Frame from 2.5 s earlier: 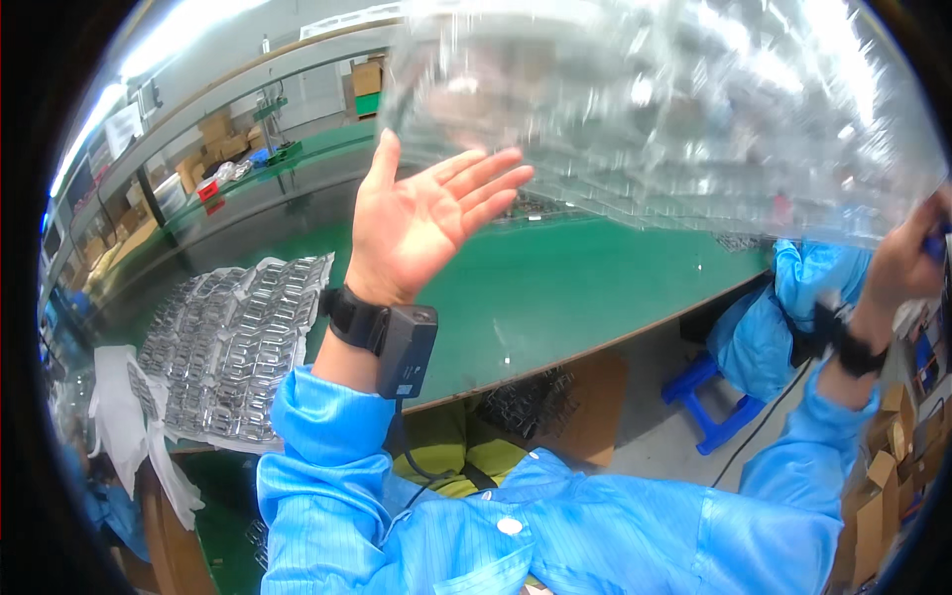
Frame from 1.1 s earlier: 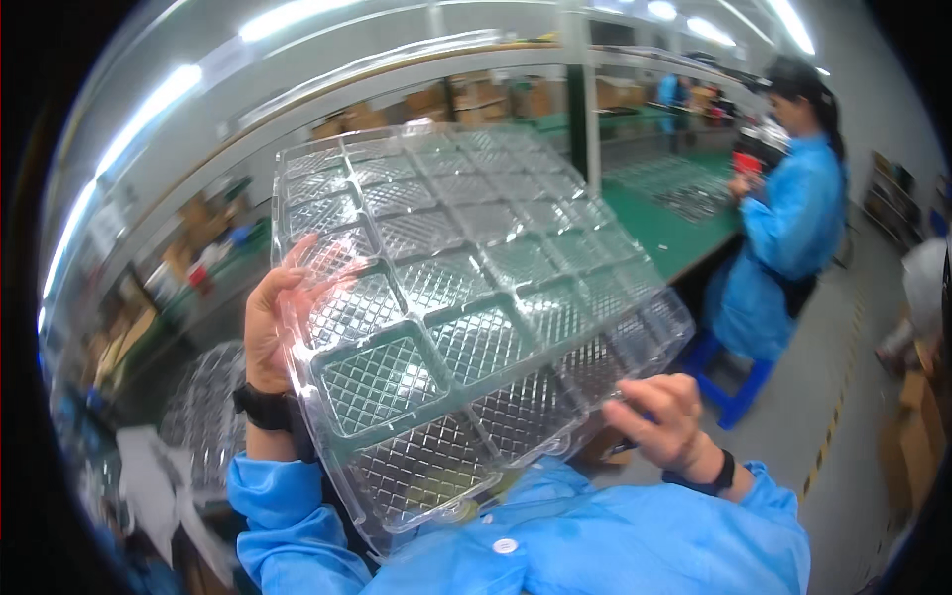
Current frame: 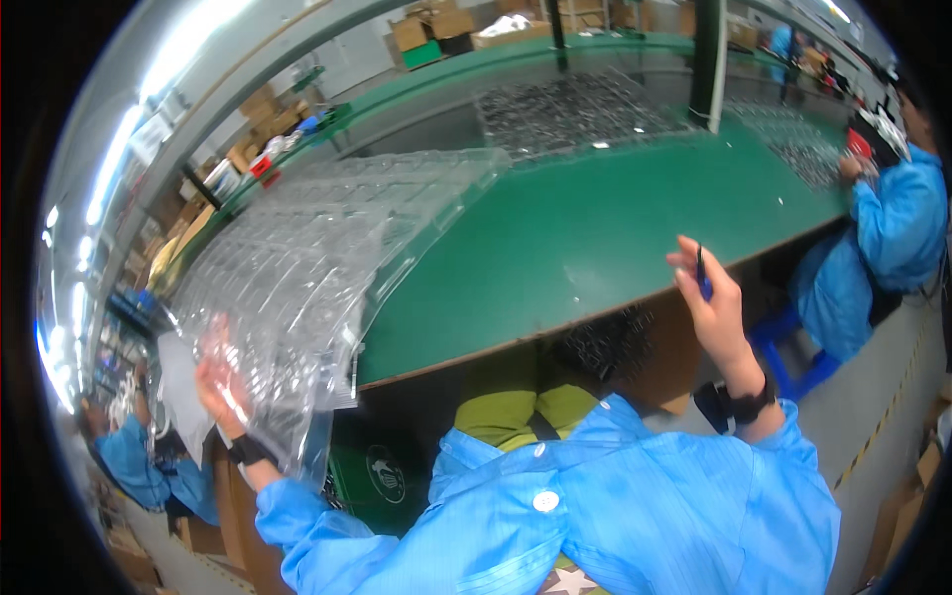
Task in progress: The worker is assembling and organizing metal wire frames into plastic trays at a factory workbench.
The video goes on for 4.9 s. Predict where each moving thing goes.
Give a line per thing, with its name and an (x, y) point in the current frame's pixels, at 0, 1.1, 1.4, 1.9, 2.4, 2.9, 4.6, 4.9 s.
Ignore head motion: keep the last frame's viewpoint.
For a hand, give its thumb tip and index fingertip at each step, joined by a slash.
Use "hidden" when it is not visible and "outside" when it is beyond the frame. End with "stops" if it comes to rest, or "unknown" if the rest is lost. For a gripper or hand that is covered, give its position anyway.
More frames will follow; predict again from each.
stack of empty clear plastic trays: (305, 275) (332, 238) (311, 244) (318, 326) (354, 310) (396, 287) (346, 289) (380, 319)
blue-handled cutters: (702, 277) (684, 207) (690, 205) (696, 130) (700, 138) (705, 123) (581, 280) (561, 284)
left hand: (206, 361)/(212, 325) (208, 351)/(229, 330) (220, 361)/(238, 344) (219, 423)/(226, 413) (234, 397)/(229, 383) (246, 350)/(247, 355) (194, 484)/(168, 455) (243, 435)/(223, 413)
right hand: (679, 277)/(684, 244) (673, 210)/(665, 204) (670, 202)/(665, 199) (681, 136)/(684, 137) (688, 143)/(691, 146) (695, 128)/(698, 129) (589, 246)/(578, 233) (574, 275)/(551, 260)

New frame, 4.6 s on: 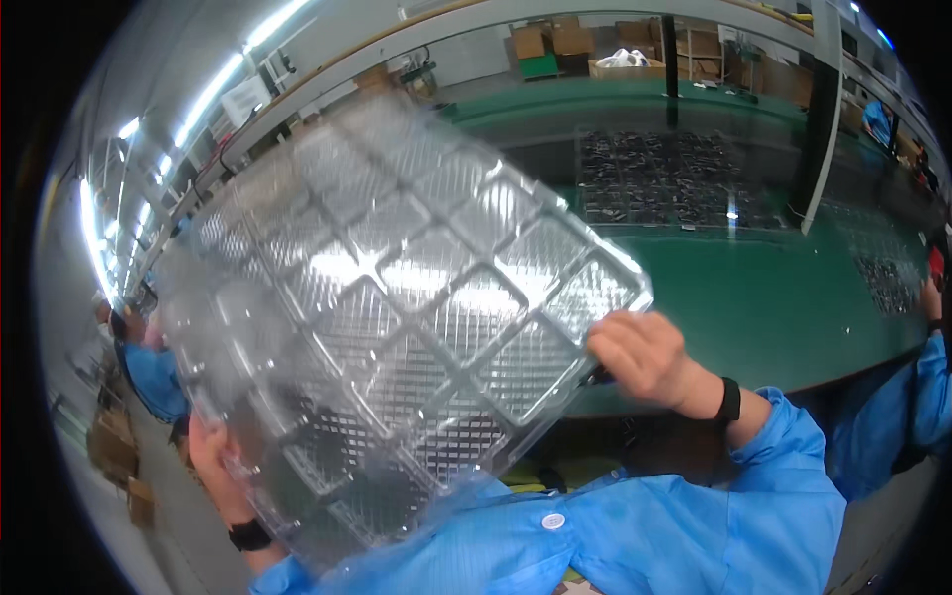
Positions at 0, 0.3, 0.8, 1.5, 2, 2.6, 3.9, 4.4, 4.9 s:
stack of empty clear plastic trays: (387, 327) (418, 346) (430, 335) (412, 334) (349, 378) (194, 445) (355, 486) (380, 498) (268, 443)
blue-handled cutters: (595, 375) (588, 361) (626, 248) (638, 221) (652, 190) (126, 374) hidden (494, 484) (796, 319)
left hand: (220, 429)/(203, 397) (274, 399)/(262, 373) (307, 383)/(298, 369) (305, 376)/(321, 390) (224, 448)/(232, 436) (264, 573)/(265, 557) (362, 530)/(358, 517) (354, 509)/(332, 489) (227, 471)/(252, 453)
right hand: (615, 343)/(606, 331) (604, 355)/(585, 336) (607, 259)/(631, 258) (614, 251)/(606, 253) (643, 232)/(624, 185) (139, 414)/(117, 381) (356, 464)/(346, 461) (482, 497)/(484, 499) (726, 350)/(736, 338)

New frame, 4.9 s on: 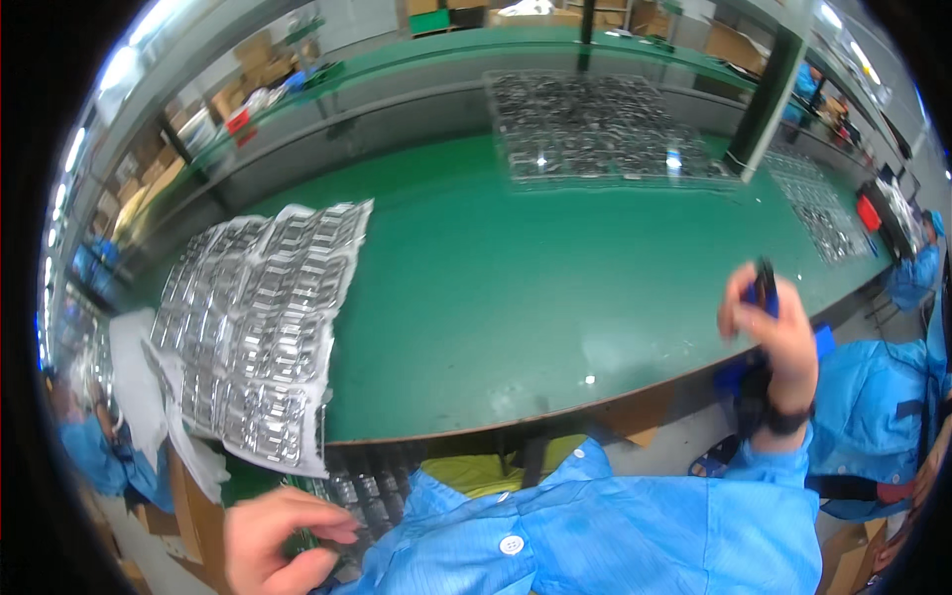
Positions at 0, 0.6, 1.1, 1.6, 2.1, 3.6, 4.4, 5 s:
blue-handled cutters: (763, 293) (725, 180) (734, 177) (736, 182) (746, 176) (763, 181) stops
clear tray filled with metal parts: (595, 129) (588, 142) (593, 142) (595, 143) (598, 137) (591, 133) (565, 128) (558, 122)
left hand: (342, 553)/(345, 518) (477, 138)/(471, 150) (489, 129)/(489, 136) (477, 131)/(479, 133) (486, 114)/(484, 112) (497, 89)/(501, 83) (482, 76)/(492, 79) (487, 78)/(497, 79)
right hand: (723, 313)/(724, 304) (720, 184)/(729, 185) (721, 180)/(724, 186) (729, 188)/(721, 180) (734, 179)/(728, 167) (755, 185)/(755, 165) (754, 182)/(751, 163) (759, 190)/(757, 168)

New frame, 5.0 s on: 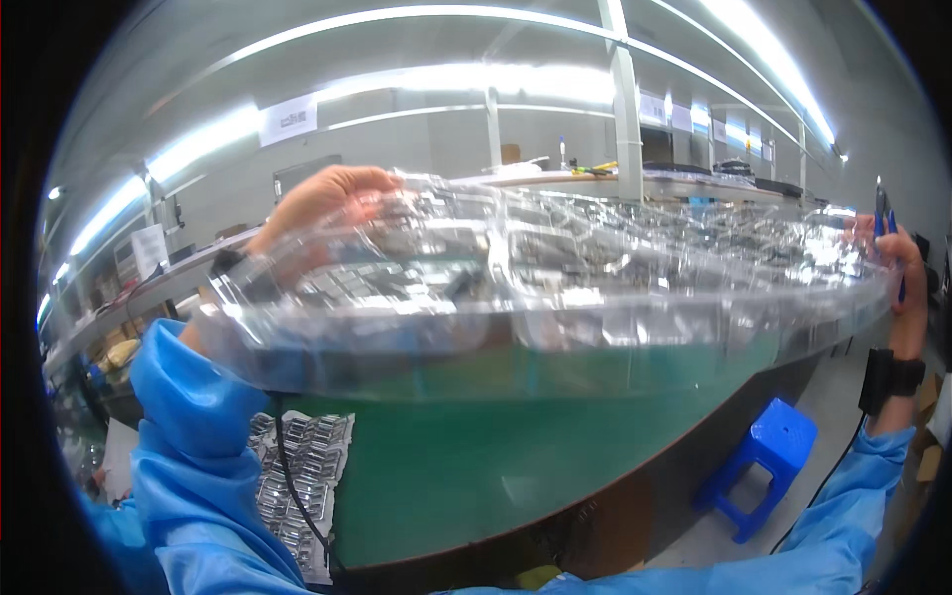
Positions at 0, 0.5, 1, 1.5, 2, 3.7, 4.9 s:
stack of empty clear plastic trays: hidden hidden hidden hidden hidden (339, 590) outside
blue-handled cutters: (885, 226) (862, 181) (692, 132) (606, 149) (588, 171) (576, 245) outside
clear tray filled with metal parts: (565, 268) (597, 124) (491, 134) (455, 163) (443, 176) hidden hidden
left hand: (400, 185)/(422, 189) (296, 94)/(358, 103) (260, 147)/(301, 149) (269, 193)/(300, 196) (283, 194)/(304, 197) (265, 229)/(236, 202) outside
right hand: (885, 242)/(857, 220) (863, 147)/(838, 141) (683, 108)/(675, 114) (595, 134)/(592, 136) (575, 153)/(575, 156) (567, 217)/(563, 221) outside

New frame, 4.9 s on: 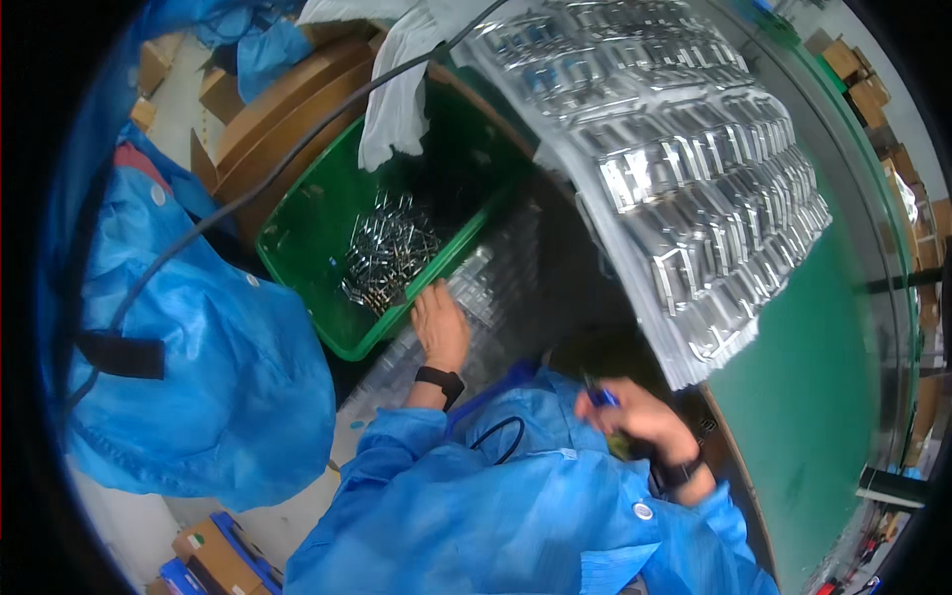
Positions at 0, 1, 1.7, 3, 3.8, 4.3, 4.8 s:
stack of empty clear plastic trays: (469, 305) (506, 293) (524, 300) (522, 319) (503, 305) (509, 304) (488, 329)
blue-handled cutters: (601, 397) (547, 301) (546, 306) (572, 325) (591, 348) (636, 353) (619, 368)
single empty clear plastic tray: hidden hidden hidden hidden (511, 368) (529, 368) (555, 371)
left hand: (455, 309)/(445, 284) (502, 313)/(498, 316) (516, 325)/(517, 322) (537, 334)/(537, 338) (478, 274)/(479, 245) (488, 266)/(500, 243) (566, 386)/(564, 382)
right hand: (595, 421)/(581, 414) (521, 307)/(527, 302) (524, 312)/(533, 304) (555, 332)/(557, 328) (589, 331)/(592, 331) (643, 330)/(637, 333) (627, 330)/(624, 328)

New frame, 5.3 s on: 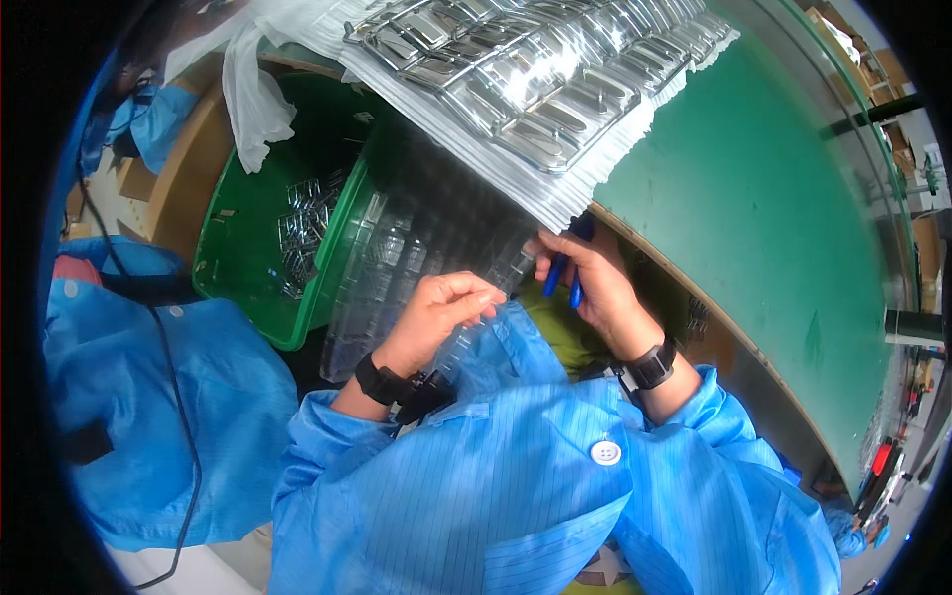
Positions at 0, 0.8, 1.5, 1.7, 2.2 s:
blue-handled cutters: (567, 265) (671, 338) (823, 369) hidden (882, 440)
single empty clear plastic tray: (483, 297) (458, 301) hidden hidden (810, 287)
left hand: (488, 294)/(501, 300) (371, 391)/(373, 370) unknown
right hand: (548, 231)/(536, 235) (646, 352)/(634, 344) (770, 402)/(828, 330) unknown

